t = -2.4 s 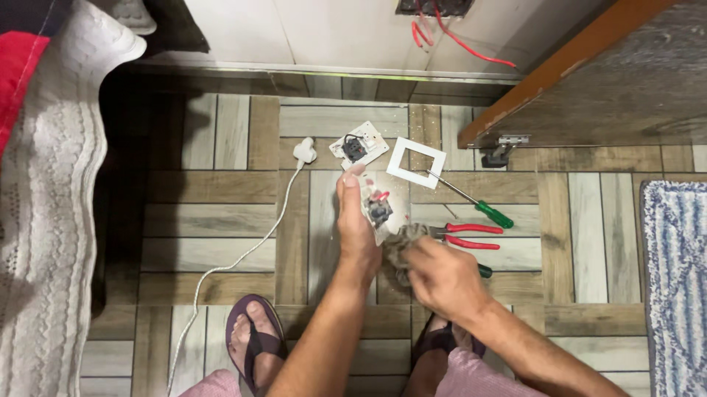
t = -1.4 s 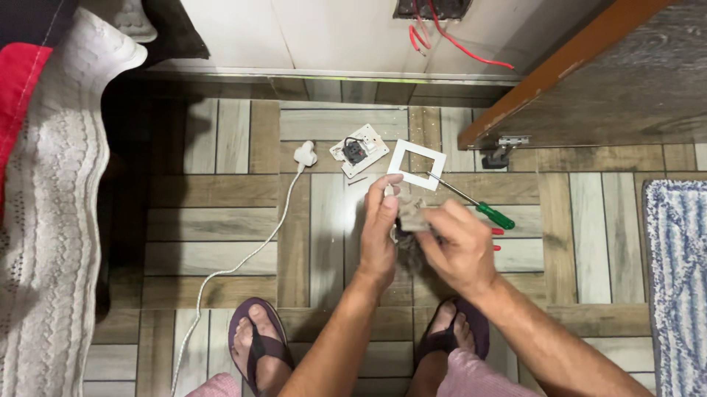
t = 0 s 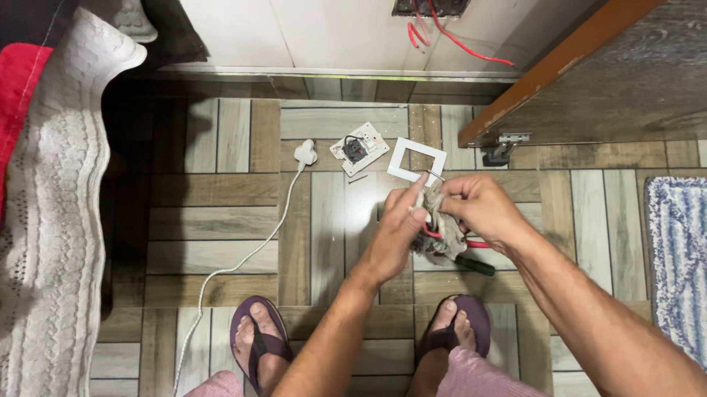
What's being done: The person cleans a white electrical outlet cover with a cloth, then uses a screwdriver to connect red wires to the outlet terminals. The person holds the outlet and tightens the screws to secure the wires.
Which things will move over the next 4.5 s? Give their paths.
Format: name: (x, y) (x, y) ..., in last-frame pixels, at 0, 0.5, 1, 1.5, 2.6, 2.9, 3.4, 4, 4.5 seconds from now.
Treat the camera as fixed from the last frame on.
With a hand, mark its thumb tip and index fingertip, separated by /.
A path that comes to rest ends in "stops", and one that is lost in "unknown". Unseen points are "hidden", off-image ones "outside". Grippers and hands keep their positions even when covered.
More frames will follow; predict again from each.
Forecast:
white outlet plate with red jumper wire: (424, 212) (420, 209) (402, 209) (393, 201) (383, 202) (401, 206) (413, 213) (414, 207) (413, 214)
gray-brown cleaning cloth: (444, 229) (444, 229) (395, 236) (408, 238) (407, 252) stops
left hand: (419, 208)/(421, 177) (406, 201)/(423, 175) (372, 186)/(402, 164) (354, 175)/(396, 151) (344, 178)/(371, 157) (368, 201)/(391, 162) (379, 222)/(413, 165) (384, 207)/(416, 155) (380, 207)/(409, 162)
right hand: (436, 204)/(431, 211) (449, 188)/(439, 193) (403, 249)/(400, 230) (422, 245)/(415, 234) (421, 255)/(431, 224) (417, 251)/(427, 229) (429, 239)/(446, 217) (439, 236)/(448, 217) (435, 234)/(443, 221)

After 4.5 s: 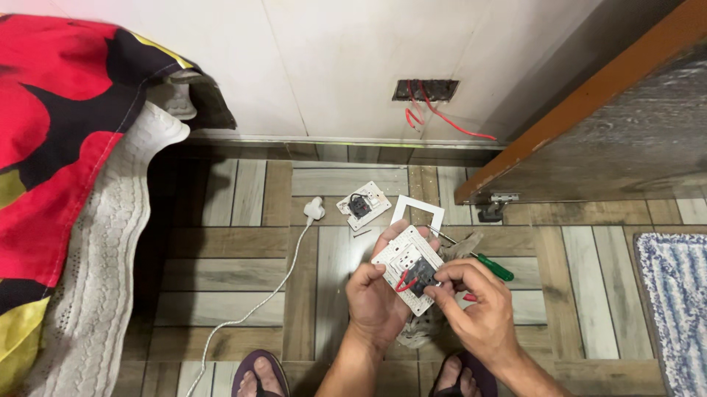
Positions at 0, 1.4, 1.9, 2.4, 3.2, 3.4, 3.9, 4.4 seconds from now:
white outlet plate with red jumper wire: (411, 270) (369, 261) (366, 251) (357, 230) (364, 228) (365, 229) (364, 226) (360, 223)
dark green-handled screwdriver: hidden (459, 313) (515, 297) (467, 221) (465, 261) stops
left hand: (381, 265)/(407, 222) (338, 257)/(365, 218) (332, 250)/(362, 208) (324, 228)/(348, 186) (337, 231)/(360, 186) (337, 230)/(361, 186) (344, 233)/(365, 188) (353, 238)/(365, 190)
right hand: (432, 289)/(439, 277) (467, 323)/(464, 306) (523, 311)/(520, 295) (478, 234)/(472, 213) (475, 274)/(475, 254) (472, 275)/(470, 254) (471, 273)/(477, 251) (469, 272)/(470, 251)

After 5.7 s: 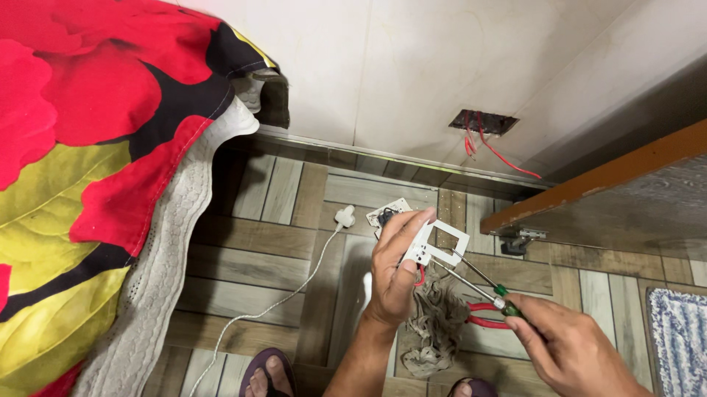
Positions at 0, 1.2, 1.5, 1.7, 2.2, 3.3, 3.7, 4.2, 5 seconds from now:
white outlet plate with red jumper wire: (420, 246) (402, 241) (416, 242) (437, 249) (460, 246) (425, 221) (425, 209) (430, 205) (431, 187)
dark green-handled screwdriver: (504, 305) (497, 303) (516, 265) (502, 251) (504, 255) (452, 298) (464, 282) stops
left hand: (412, 262)/(429, 211) (390, 243)/(405, 204) (382, 231)/(397, 198) (402, 234)/(419, 201) (452, 252)/(465, 213) (412, 223)/(428, 199) (405, 205)/(433, 188) (413, 200)/(439, 190) (415, 186)/(440, 172)
right hand: (513, 322)/(509, 299) (509, 316)/(496, 303) (500, 284)/(499, 270) (478, 260)/(473, 254) (485, 256)/(483, 257) (450, 296)/(453, 281) (488, 136)/(476, 123) (482, 144)/(469, 142) (465, 155)/(463, 146)

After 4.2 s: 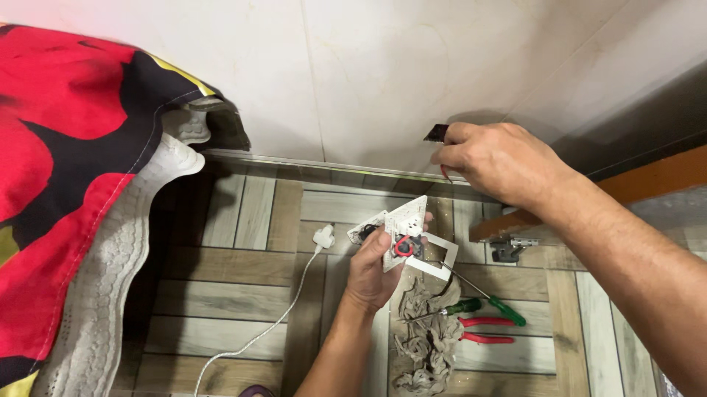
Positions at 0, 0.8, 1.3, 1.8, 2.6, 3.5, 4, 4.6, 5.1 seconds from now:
white outlet plate with red jumper wire: (405, 234) (407, 212) (409, 211) (412, 209) (390, 205) (371, 227) (403, 236) (411, 218) (416, 211)
short bent red wire: (444, 171) (435, 175) (438, 158) (438, 158) (440, 162) (445, 164) (442, 171) (444, 162) (443, 163)
left hand: (386, 232)/(416, 214) (389, 214)/(417, 193) (392, 214)/(421, 192) (394, 211)/(421, 192) (412, 223)/(365, 180) (360, 219)/(355, 208) (395, 231)/(402, 196) (407, 237)/(413, 180) (415, 234)/(417, 173)
right hand: (457, 166)/(443, 163) (437, 185)/(434, 175) (436, 192)/(431, 182) (437, 193)/(431, 182) (447, 169)/(444, 162) (451, 173)/(447, 166) (444, 183)/(441, 176) (439, 192)/(437, 184) (438, 197)/(433, 190)

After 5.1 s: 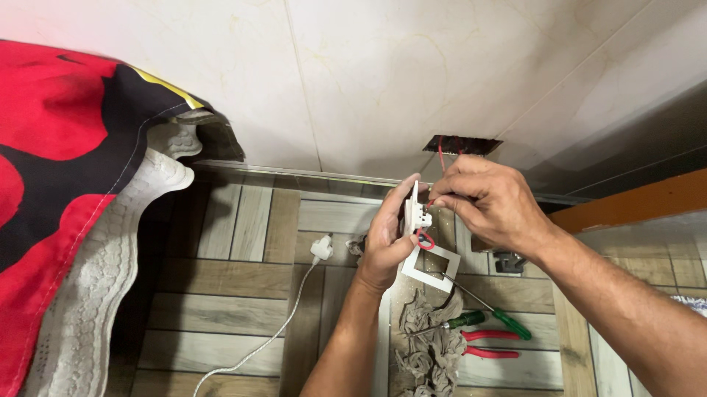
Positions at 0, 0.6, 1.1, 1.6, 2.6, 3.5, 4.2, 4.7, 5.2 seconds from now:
dark green-handled screwdriver: (451, 323) (451, 323) (451, 323) (451, 323) (450, 331) (515, 269) (509, 252) (508, 247) (498, 244)
short bent red wire: (443, 165) (442, 166) (439, 163) (435, 191) stops
left hand: (414, 240)/(417, 177) (416, 238)/(419, 176) (409, 229)/(418, 176) (390, 214)/(412, 174) (388, 211)/(419, 178) (386, 209)/(420, 178) (389, 210)/(422, 177) (393, 212)/(422, 179) (392, 198)/(424, 178)
right hand: (438, 202)/(433, 195) (439, 203)/(431, 196) (433, 208)/(426, 199) (441, 203)/(431, 160) (478, 338)/(473, 322) (525, 292)/(532, 263) (517, 267)/(518, 247) (544, 268)/(515, 244) (528, 266)/(507, 244)

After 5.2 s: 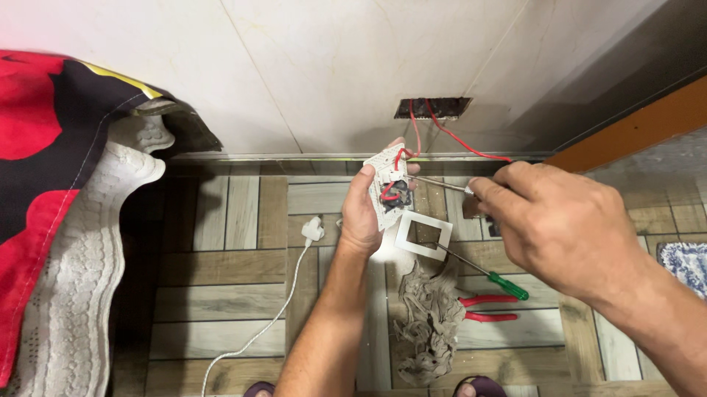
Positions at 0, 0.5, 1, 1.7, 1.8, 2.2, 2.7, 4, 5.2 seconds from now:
dark green-handled screwdriver: (473, 192) (476, 190) (480, 198) (490, 203) (491, 202) (484, 203) (483, 201) (488, 203) (489, 206)
right hand: (500, 208)/(478, 188) (490, 206)/(494, 189) (489, 217)/(495, 194) (502, 212)/(509, 212) (491, 213)/(498, 198) (493, 211)/(497, 207) (487, 212)/(494, 190) (491, 215)/(497, 195) (490, 211)/(499, 201)

